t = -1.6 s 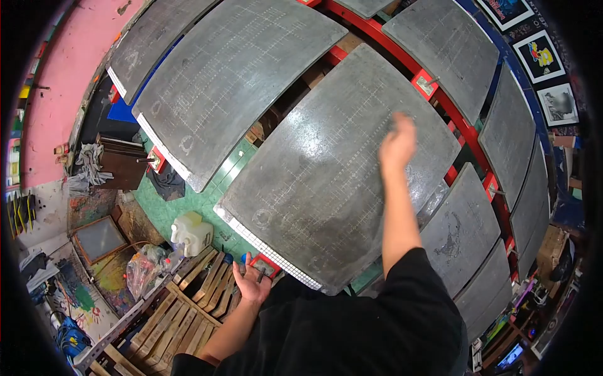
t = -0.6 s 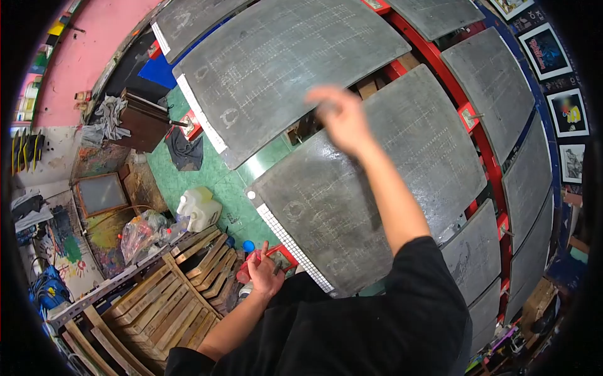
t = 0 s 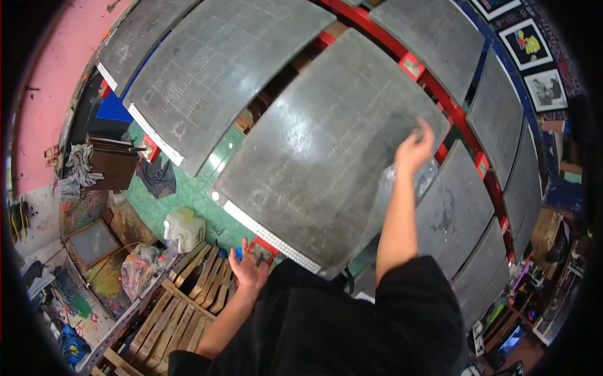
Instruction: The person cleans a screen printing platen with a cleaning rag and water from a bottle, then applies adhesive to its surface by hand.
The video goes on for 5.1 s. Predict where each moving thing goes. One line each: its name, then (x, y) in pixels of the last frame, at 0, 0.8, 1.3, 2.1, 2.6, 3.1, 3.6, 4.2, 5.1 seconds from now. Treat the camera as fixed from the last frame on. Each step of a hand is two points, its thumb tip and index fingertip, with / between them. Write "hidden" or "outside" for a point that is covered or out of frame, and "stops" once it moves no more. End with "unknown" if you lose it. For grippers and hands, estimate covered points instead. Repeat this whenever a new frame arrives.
small grey cleaning rag: (417, 134) (382, 169) (359, 190) (394, 147) (360, 153) (352, 190) (342, 225) (367, 191) (428, 124)
left hand: (230, 247)/(249, 233) (208, 251)/(216, 246) (201, 186)/(216, 190) (202, 184)/(214, 192) (202, 184)/(213, 191) (203, 185)/(214, 191) (205, 183)/(215, 191) (202, 184)/(206, 193) (201, 184)/(205, 190)
right hand: (415, 131)/(419, 121) (364, 168)/(361, 152) (361, 191)/(363, 177) (392, 149)/(391, 139) (359, 163)/(364, 148) (389, 207)/(394, 195) (337, 227)/(344, 212) (360, 204)/(366, 185) (426, 123)/(435, 117)

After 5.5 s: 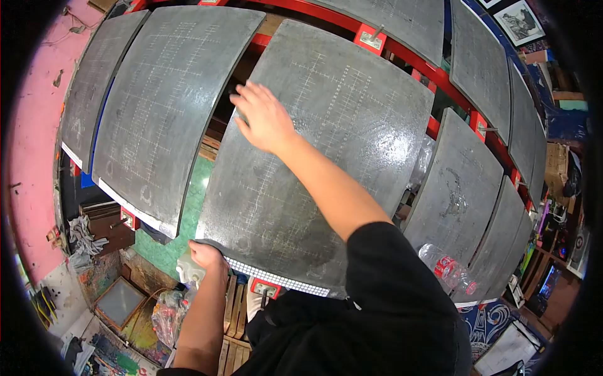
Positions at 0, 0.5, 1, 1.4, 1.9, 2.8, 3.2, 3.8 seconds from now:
small grey cleaning rag: (241, 111) hidden hidden hidden hidden (400, 77) hidden hidden
right hand: (245, 115)/(241, 96) (313, 65)/(321, 52) (303, 98)/(308, 84) (272, 211)/(259, 194) (288, 183)/(279, 161) (395, 77)/(402, 67) (382, 108)/(388, 89) (363, 69)/(367, 54)

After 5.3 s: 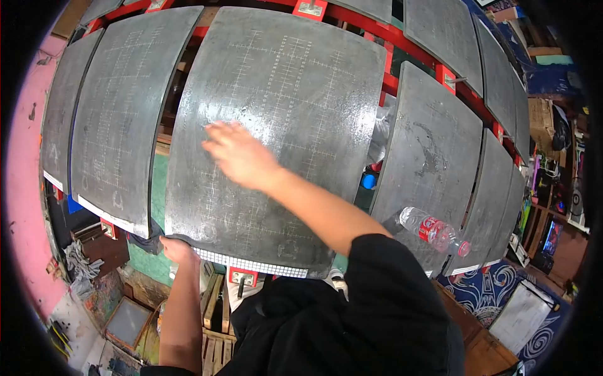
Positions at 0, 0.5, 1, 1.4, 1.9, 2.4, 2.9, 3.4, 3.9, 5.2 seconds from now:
small grey cleaning rag: hidden hidden (344, 129) (309, 218) (222, 241) (195, 231) (198, 188) (211, 175) hidden (204, 238)
right hand: (226, 153)/(213, 135) (272, 205)/(269, 180) (337, 137)/(350, 118) (297, 224)/(311, 201) (228, 243)/(214, 221) (206, 233)/(194, 212) (206, 201)/(196, 177) (214, 184)/(206, 160) (263, 209)/(246, 190) (221, 254)/(202, 235)

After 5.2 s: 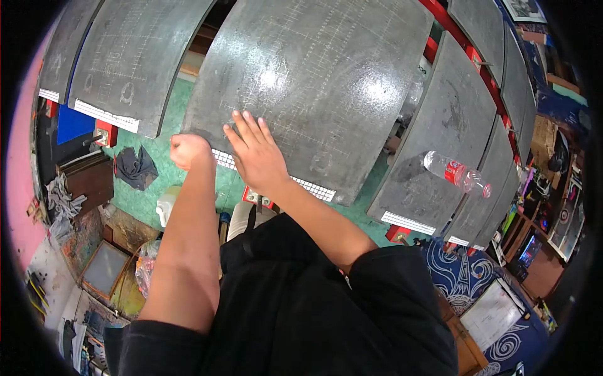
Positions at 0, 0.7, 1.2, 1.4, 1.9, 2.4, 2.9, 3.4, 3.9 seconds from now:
small grey cleaning rag: (233, 134) (388, 88) (403, 58) (415, 14) (404, 45) hidden hidden hidden hidden
left hand: (171, 140)/(180, 140) (170, 140)/(180, 140) (171, 139)/(179, 143) (169, 139)/(177, 145) (169, 141)/(175, 146) (168, 140)/(175, 145) (171, 142)/(188, 141) (179, 145)/(191, 132) (177, 143)/(188, 132)
right hand: (246, 159)/(233, 128) (386, 94)/(398, 78) (400, 58)/(413, 46) (408, 16)/(420, 9) (392, 46)/(405, 31) (240, 62)/(229, 37) (245, 21)/outside (266, 172)/(238, 151) (304, 178)/(275, 160)

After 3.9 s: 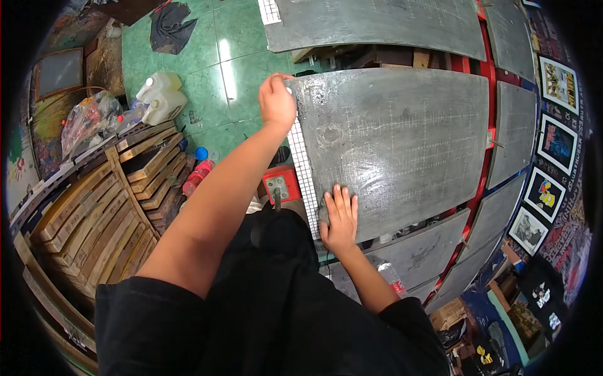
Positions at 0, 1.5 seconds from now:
left hand: (276, 78)/(291, 81) (291, 145)/(306, 114)
right hand: (321, 212)/(323, 182) (315, 220)/(323, 194)

